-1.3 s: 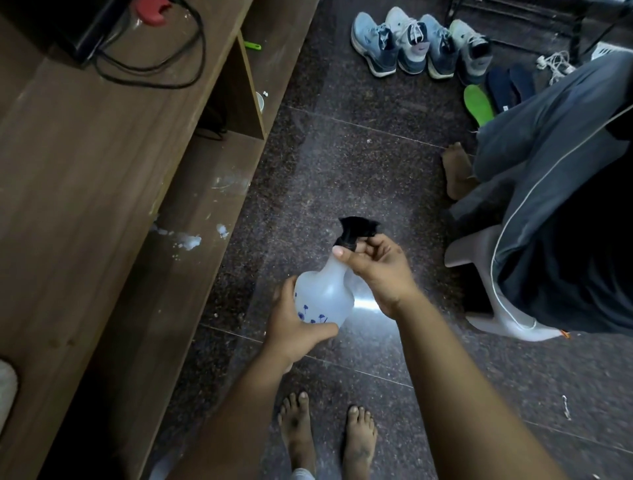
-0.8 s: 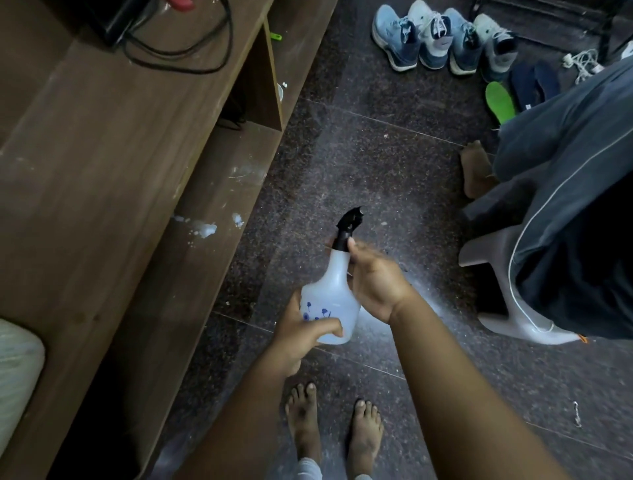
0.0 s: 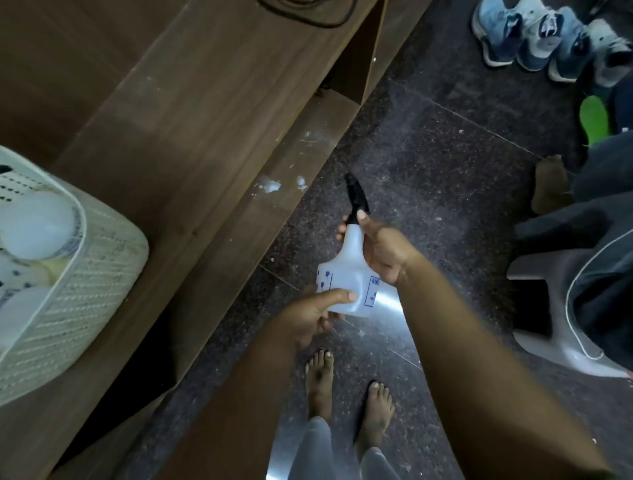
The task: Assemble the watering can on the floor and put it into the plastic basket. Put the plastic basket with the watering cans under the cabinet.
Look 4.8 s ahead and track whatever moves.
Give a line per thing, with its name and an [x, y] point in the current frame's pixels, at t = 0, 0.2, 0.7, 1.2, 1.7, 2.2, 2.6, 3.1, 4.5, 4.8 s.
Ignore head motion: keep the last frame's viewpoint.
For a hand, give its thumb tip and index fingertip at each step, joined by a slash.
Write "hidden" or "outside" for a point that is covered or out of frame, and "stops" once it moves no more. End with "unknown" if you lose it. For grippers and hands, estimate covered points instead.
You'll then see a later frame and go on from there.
white spray bottle with black nozzle: [349, 272] [341, 272] [195, 289] outside outside outside outside [16, 260] [8, 273] outside
cream plastic basket: [59, 277] [59, 277] [59, 277] [59, 277] [59, 277] [59, 277] [59, 277] [59, 277] [98, 265] [94, 282]
left hand: [355, 299]/[355, 294] [362, 299]/[349, 281] [201, 318]/[180, 282] outside unknown
right hand: [357, 213]/[343, 222] [349, 208]/[334, 224] [163, 218]/[182, 214] unknown

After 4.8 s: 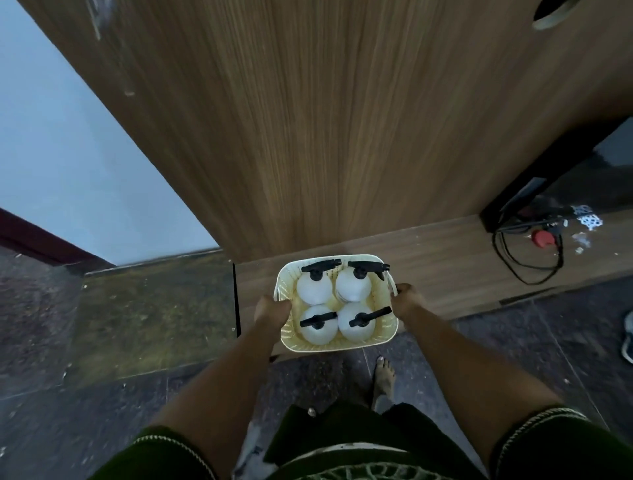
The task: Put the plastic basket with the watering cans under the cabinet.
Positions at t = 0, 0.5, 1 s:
white spray bottle with black nozzle: [357, 321] [381, 398] [396, 444]
cream plastic basket: [335, 304] [353, 377] [366, 423]
left hand: [289, 306]/[289, 310] [316, 397]/[303, 390] [338, 444]/[324, 439]
right hand: [393, 296]/[389, 293] [417, 375]/[413, 367] [424, 410]/[414, 401]

